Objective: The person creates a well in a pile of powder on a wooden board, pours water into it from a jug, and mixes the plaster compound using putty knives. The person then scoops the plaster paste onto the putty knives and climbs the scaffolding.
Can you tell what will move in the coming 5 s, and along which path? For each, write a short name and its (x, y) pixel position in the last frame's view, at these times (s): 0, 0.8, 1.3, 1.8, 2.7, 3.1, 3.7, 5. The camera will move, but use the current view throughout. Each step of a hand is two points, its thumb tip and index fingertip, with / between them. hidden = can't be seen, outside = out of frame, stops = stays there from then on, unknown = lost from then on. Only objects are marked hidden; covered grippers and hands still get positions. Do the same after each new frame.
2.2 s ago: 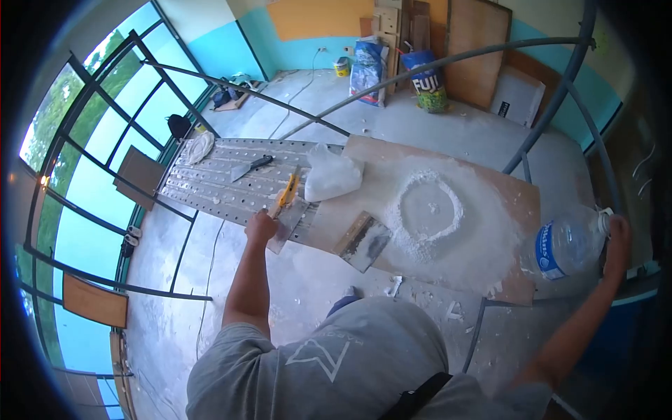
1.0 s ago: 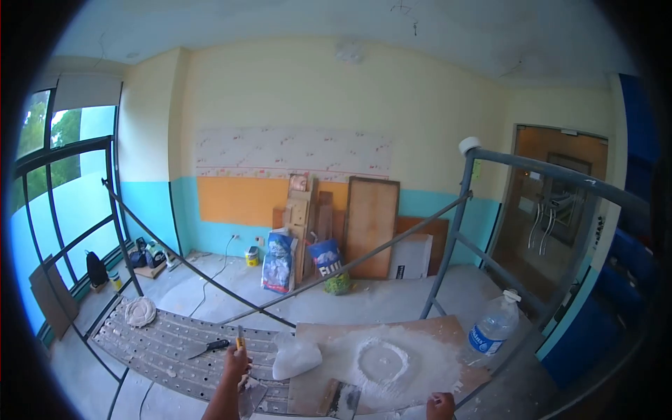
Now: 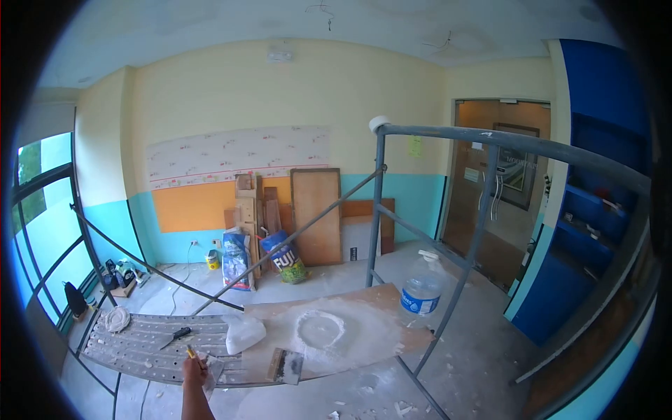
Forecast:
wide putty knife with wooden handle: (211, 374) (211, 374) (199, 362) (204, 346) (203, 343) (269, 298) (310, 303) (289, 357)
smaller putty knife with wooden handle: (286, 365) (286, 365) (286, 365) (286, 365) (270, 366) (264, 356) stops
yellow utility knife: (191, 353) (169, 352) stops
left hand: (196, 358)/(197, 359) (192, 360)/(179, 352) (190, 362)/(187, 358) (193, 346)/(194, 345) (196, 345)/(194, 342) (263, 307)/(260, 299) (303, 309)/(305, 305) (286, 356)/(280, 358)
right hand: (391, 406)/(395, 410) (378, 398)/(381, 402) (357, 392)/(361, 397) (333, 375)/(335, 374) (260, 370)/(259, 371) (295, 360)/(298, 359) (461, 260)/(467, 260) (462, 261)/(462, 271)

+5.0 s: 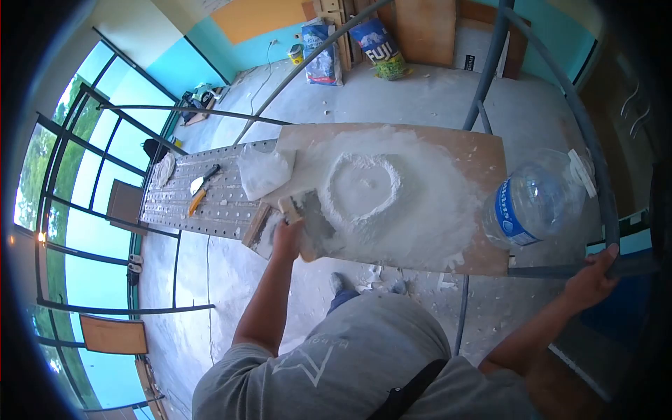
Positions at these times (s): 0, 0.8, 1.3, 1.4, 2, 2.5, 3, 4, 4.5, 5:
wide putty knife with wooden handle: (307, 222) (331, 244) (303, 217) (310, 208) (313, 155) (346, 130) (362, 138) (304, 238) (363, 236) (403, 235)
left hand: (302, 220)/(299, 216) (322, 243)/(322, 240) (302, 222)/(297, 217) (306, 205)/(301, 203) (307, 152)/(306, 146) (343, 136)/(347, 132) (356, 141)/(364, 139) (302, 251)/(314, 245) (352, 244)/(366, 233) (399, 252)/(406, 235)
right hand: (613, 244)/(601, 251) (613, 243)/(602, 250) (615, 243)/(606, 248) (614, 243)/(604, 249) (616, 251)/(621, 259) (613, 251)/(615, 255) (612, 244)/(610, 254) (613, 245)/(603, 255) (612, 245)/(609, 248) (610, 243)/(609, 246)

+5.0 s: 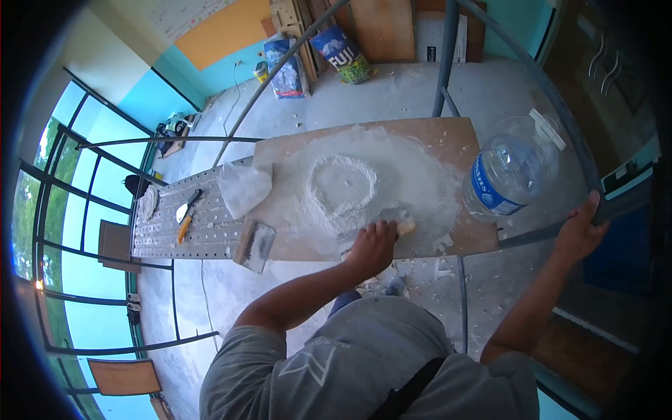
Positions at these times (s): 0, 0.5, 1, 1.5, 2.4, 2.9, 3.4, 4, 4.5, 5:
wide putty knife with wooden handle: (386, 226) (316, 211) (305, 221) (295, 189) (317, 142) (342, 146) (357, 167) (328, 249) (362, 241) (379, 194)
left hand: (386, 243)/(390, 225) (305, 209)/(303, 200) (294, 218)/(291, 216) (289, 182)/(284, 175) (307, 148)/(312, 138) (330, 150)/(338, 146) (349, 168)/(360, 166) (328, 264)/(341, 254) (356, 257)/(366, 236) (376, 211)/(377, 199)

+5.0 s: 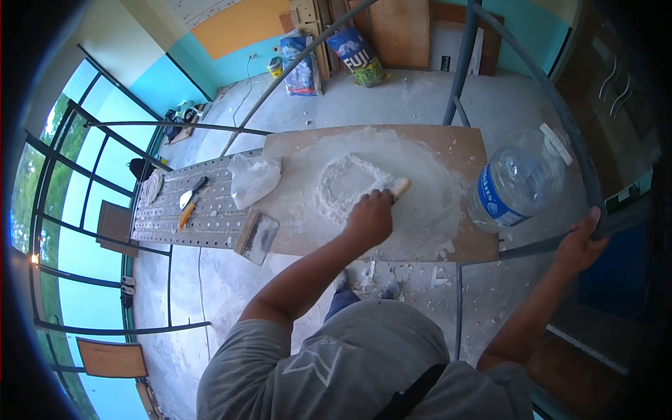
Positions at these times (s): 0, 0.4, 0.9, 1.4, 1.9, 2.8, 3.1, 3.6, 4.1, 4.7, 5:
wide putty knife with wooden handle: (386, 195) (296, 231) (307, 207) (309, 176) (343, 145) (378, 181) (359, 199) (329, 234) (330, 191) (311, 195) (322, 157)
left hand: (383, 211)/(384, 200) (285, 227)/(285, 223) (295, 198)/(293, 198) (302, 170)/(296, 160) (330, 151)/(344, 142) (381, 174)/(374, 163) (357, 204)/(359, 185) (321, 244)/(333, 234) (320, 196)/(327, 185) (305, 187)/(301, 186) (316, 157)/(314, 147)

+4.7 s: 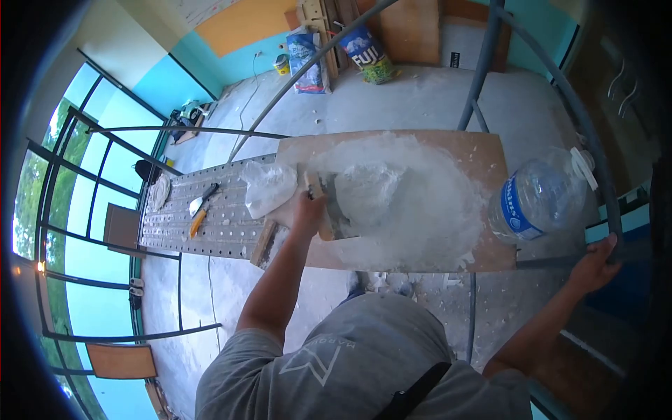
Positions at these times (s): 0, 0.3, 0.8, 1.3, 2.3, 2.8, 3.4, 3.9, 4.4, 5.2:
wide putty knife with wooden handle: (330, 205) (344, 168) (373, 172) (387, 143) (327, 209) (374, 168) (340, 243) (348, 193) (344, 166) (332, 228)
left hand: (324, 197)/(319, 195) (338, 169)/(334, 157) (358, 182)/(368, 172) (381, 143)/(391, 137) (321, 200)/(319, 201) (372, 179)/(364, 170) (331, 241)/(330, 239) (339, 187)/(331, 181) (344, 157)/(340, 154) (325, 224)/(319, 219)

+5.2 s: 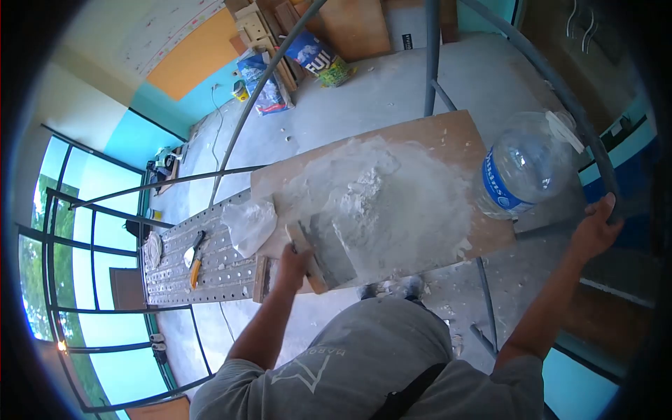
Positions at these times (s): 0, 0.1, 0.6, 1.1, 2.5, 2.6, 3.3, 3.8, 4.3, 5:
wide putty knife with wooden handle: (320, 251) (320, 262) (369, 189) (364, 198) (345, 144) (359, 138) (337, 172) (319, 194) (315, 227) (338, 242)
left hand: (312, 250)/(306, 246) (320, 256)/(315, 254) (361, 207)/(362, 189) (350, 217)/(357, 199) (343, 134)/(341, 129) (363, 135)/(363, 129) (320, 182)/(319, 167) (320, 188)/(315, 181) (307, 225)/(298, 216) (328, 243)/(319, 237)

